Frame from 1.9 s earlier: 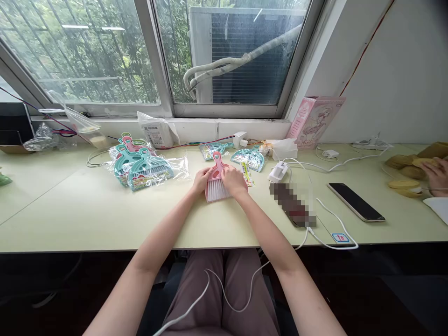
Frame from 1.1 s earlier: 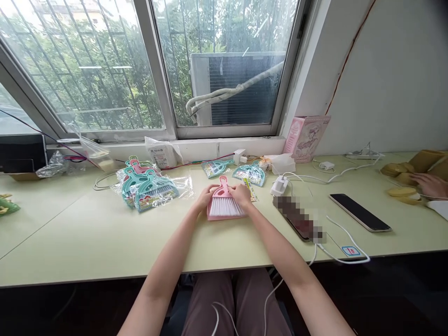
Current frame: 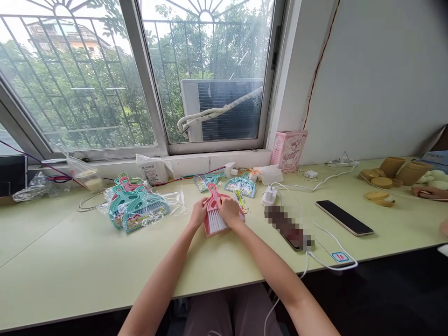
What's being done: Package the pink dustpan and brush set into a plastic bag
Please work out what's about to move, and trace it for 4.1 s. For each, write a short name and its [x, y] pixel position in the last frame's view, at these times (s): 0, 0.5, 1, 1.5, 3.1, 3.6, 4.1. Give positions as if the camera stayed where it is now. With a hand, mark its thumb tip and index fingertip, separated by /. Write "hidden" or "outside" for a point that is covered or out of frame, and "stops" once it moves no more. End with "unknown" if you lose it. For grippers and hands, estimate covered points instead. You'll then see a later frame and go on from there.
pink dustpan: [220, 215] [215, 213] [207, 218] [207, 217] [221, 210] stops
pink brush with white bristles: [215, 207] [215, 207] [239, 205] [240, 209] [221, 203] stops
left hand: [210, 202]/[214, 199] [210, 201]/[214, 198] [202, 207]/[202, 208] [192, 196]/[194, 195] [217, 200]/[217, 194] stops
right hand: [220, 199]/[220, 203] [220, 197]/[221, 206] [246, 192]/[247, 197] [248, 194]/[246, 193] [226, 193]/[229, 188] [223, 196]/[223, 194] [223, 195]/[223, 193]

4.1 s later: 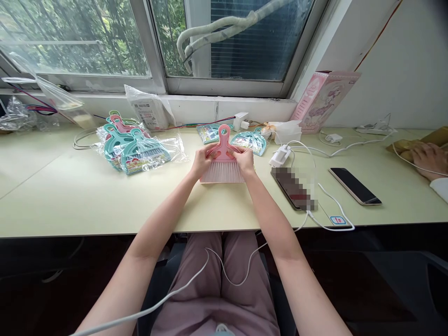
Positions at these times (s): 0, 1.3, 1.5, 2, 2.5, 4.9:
pink dustpan: [223, 162] [207, 150] [207, 149] [206, 148] [206, 148] [216, 143]
pink brush with white bristles: [223, 157] [204, 148] [204, 147] [203, 146] [204, 146] [212, 141]
colorful paper label card: hidden [241, 166] [243, 167] [244, 167] hidden [225, 155]
left hand: [218, 152]/[221, 144] [204, 149]/[199, 143] [203, 149]/[199, 143] [203, 149]/[199, 143] [203, 149]/[198, 142] [215, 151]/[202, 141]
right hand: [227, 148]/[228, 146] [238, 166]/[239, 156] [238, 168]/[240, 158] [239, 167]/[242, 160] unknown

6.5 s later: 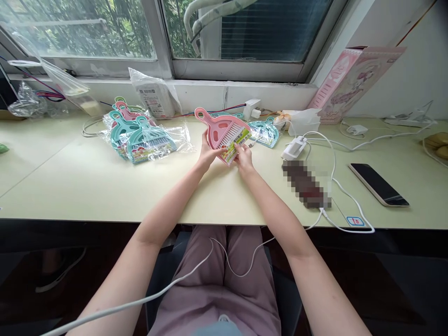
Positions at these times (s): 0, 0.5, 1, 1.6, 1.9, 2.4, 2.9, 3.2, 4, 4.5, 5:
pink dustpan: [227, 133] [232, 132] [232, 133] [233, 134] [235, 137] [242, 136] [244, 136] [242, 138] [228, 146] [241, 137] [234, 141]
pink brush with white bristles: [223, 131] [227, 130] [227, 131] [227, 133] [231, 135] [238, 133] [240, 134] [238, 136] [224, 145] [237, 135] [229, 139]
colorful paper label card: [236, 146] [240, 147] [239, 148] [241, 147] [244, 147] [248, 147] [250, 147] [249, 148] [240, 151] [249, 147] [245, 148]
clear plastic bag: [180, 138] [180, 138] [180, 138] [180, 138] [180, 138] [183, 134] [189, 137] [188, 133] [188, 117] [197, 113] [196, 110]
left hand: [230, 149]/[212, 124] [234, 152]/[217, 124] [234, 153]/[219, 125] [235, 152]/[220, 125] [213, 132]/[210, 125] [197, 150]/[208, 144] [182, 137]/[184, 129] [198, 148]/[201, 146] [191, 136]/[199, 127] [202, 140]/[210, 128] [204, 140]/[213, 129]
right hand: [233, 141]/[236, 142] [244, 137]/[242, 141] [244, 138]/[243, 141] [245, 138]/[245, 139] [248, 136]/[248, 139] [253, 138]/[253, 139] [255, 139]/[255, 140] [254, 138]/[254, 141] [242, 141]/[243, 143] [256, 137]/[254, 140] [248, 136]/[247, 140]

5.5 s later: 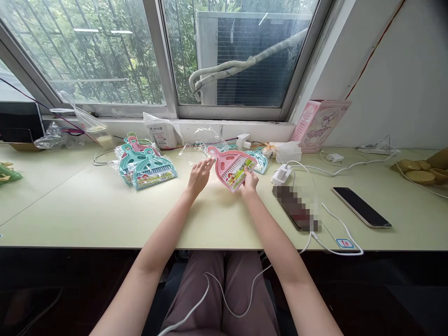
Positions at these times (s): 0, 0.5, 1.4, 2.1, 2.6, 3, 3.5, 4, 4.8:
pink dustpan: [233, 167] [234, 164] [210, 174] [223, 165] [235, 161] [235, 160] [221, 164] [214, 167] [232, 166]
pink brush with white bristles: [229, 165] [230, 163] [206, 172] [220, 162] [231, 159] [232, 157] [217, 161] [209, 165] [229, 163]
colorful paper label card: [240, 175] [241, 173] [222, 178] [230, 174] [240, 172] [240, 170] [229, 172] [223, 176] [238, 175]
clear plastic bag: [201, 144] [208, 144] hidden [217, 159] [231, 157] [234, 158] [219, 166] [213, 169] [232, 170]
right hand: [244, 167]/[244, 168] [245, 165]/[245, 166] [224, 169]/[224, 170] [237, 167]/[236, 166] [246, 168]/[245, 165] [247, 165]/[246, 164] [232, 167]/[233, 166] [227, 166]/[228, 165] [241, 171]/[242, 169]

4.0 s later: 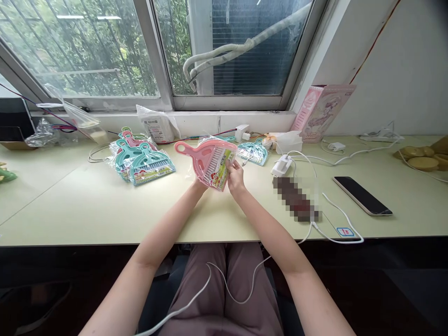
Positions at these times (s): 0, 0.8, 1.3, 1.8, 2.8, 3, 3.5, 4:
pink dustpan: [212, 161] [231, 158] [230, 157] [219, 153] [211, 160] [214, 161] [222, 156] [236, 150]
pink brush with white bristles: [207, 159] [227, 155] [226, 154] [216, 150] [208, 157] [212, 158] [219, 152] [234, 145]
colorful paper label card: [222, 169] [237, 168] [237, 168] [225, 163] [213, 168] [216, 169] [224, 167] [235, 159]
clear plastic bag: [211, 162] [231, 163] [230, 162] [220, 158] [211, 164] [214, 164] [222, 160] [236, 152]
left hand: [205, 154]/[219, 152] [231, 172]/[225, 159] [231, 173]/[226, 160] [216, 166]/[214, 156] [201, 169]/[204, 161] [205, 172]/[208, 164] [214, 173]/[216, 162] [226, 174]/[221, 150]
right hand: [226, 159]/[227, 158] [240, 163]/[241, 162] [242, 163]/[241, 162] [239, 158]/[237, 157] [237, 159]/[241, 154] [235, 159]/[239, 159] [242, 156]/[247, 150] [253, 156]/[253, 153]

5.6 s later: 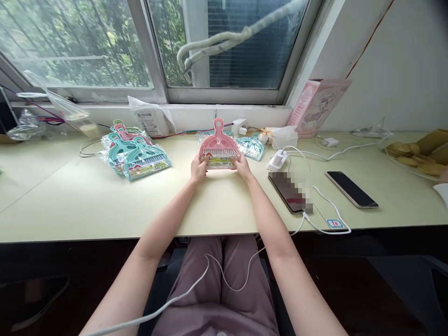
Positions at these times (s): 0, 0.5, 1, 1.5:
pink dustpan: [219, 150] [178, 153] [110, 177] [115, 158]
pink brush with white bristles: [219, 146] [176, 147] [107, 172] [115, 153]
colorful paper label card: [220, 162] [182, 163] [116, 189] [119, 170]
clear plastic bag: [219, 154] [179, 155] [110, 181] [116, 161]
left hand: [209, 155]/[206, 156] [167, 162]/[164, 158] [142, 160]/[134, 147] [150, 148]/[152, 141]
right hand: [230, 156]/[231, 150] [219, 157]/[212, 157] [212, 162]/[205, 164] [224, 155]/[217, 160]

